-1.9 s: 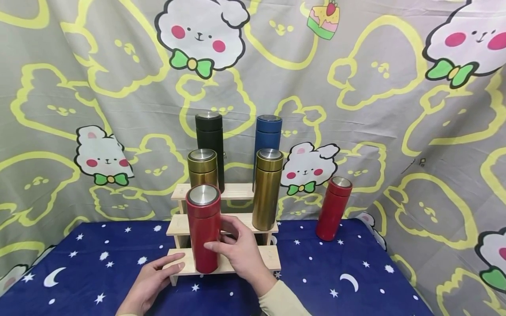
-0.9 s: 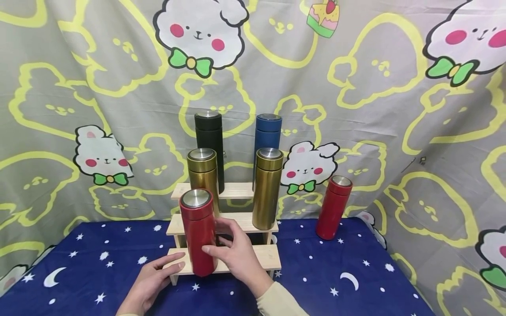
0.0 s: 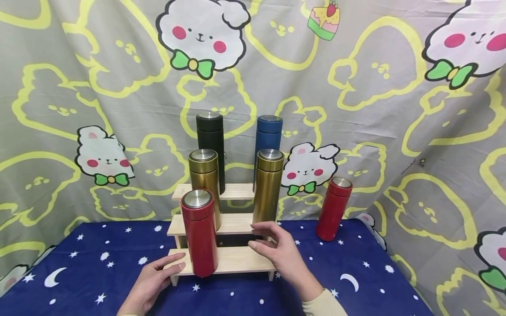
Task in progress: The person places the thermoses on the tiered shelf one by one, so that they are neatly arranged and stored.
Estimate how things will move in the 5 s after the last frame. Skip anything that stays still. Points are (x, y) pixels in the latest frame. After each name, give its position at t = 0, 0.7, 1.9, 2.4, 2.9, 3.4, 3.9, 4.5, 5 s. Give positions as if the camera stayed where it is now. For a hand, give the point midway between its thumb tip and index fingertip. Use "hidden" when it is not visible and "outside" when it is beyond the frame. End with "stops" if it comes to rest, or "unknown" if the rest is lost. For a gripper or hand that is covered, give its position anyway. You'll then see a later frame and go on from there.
right hand: (251, 236) (279, 235) (323, 229) (334, 226) (342, 224) (345, 218) (344, 211) (338, 208) (335, 209)

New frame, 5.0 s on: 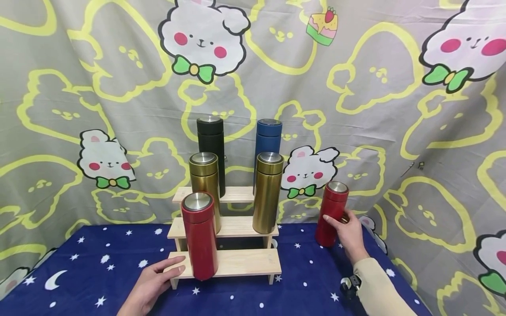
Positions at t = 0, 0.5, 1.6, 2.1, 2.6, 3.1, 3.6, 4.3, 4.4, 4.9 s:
red thermos with steel lid: (331, 215) (333, 216) (328, 222) (326, 224) (322, 228) (320, 231) (318, 232) (314, 236) (314, 236) (310, 236)
right hand: (335, 212) (338, 212) (333, 218) (329, 220) (323, 224) (323, 227) (320, 229) (317, 233) (315, 233) (311, 232)

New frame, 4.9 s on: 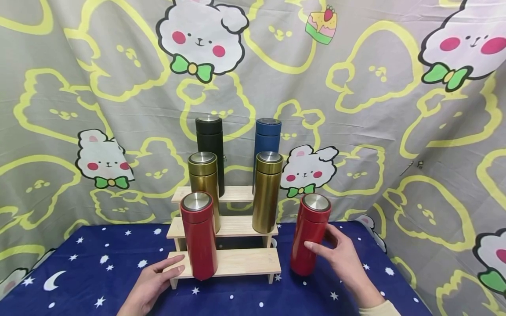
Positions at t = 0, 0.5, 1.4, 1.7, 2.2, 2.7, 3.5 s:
red thermos with steel lid: (309, 235) (303, 234) (288, 228) (280, 228) (272, 230) stops
right hand: (311, 231) (304, 232) (288, 227) (281, 227) (272, 228) (271, 229) (276, 228)

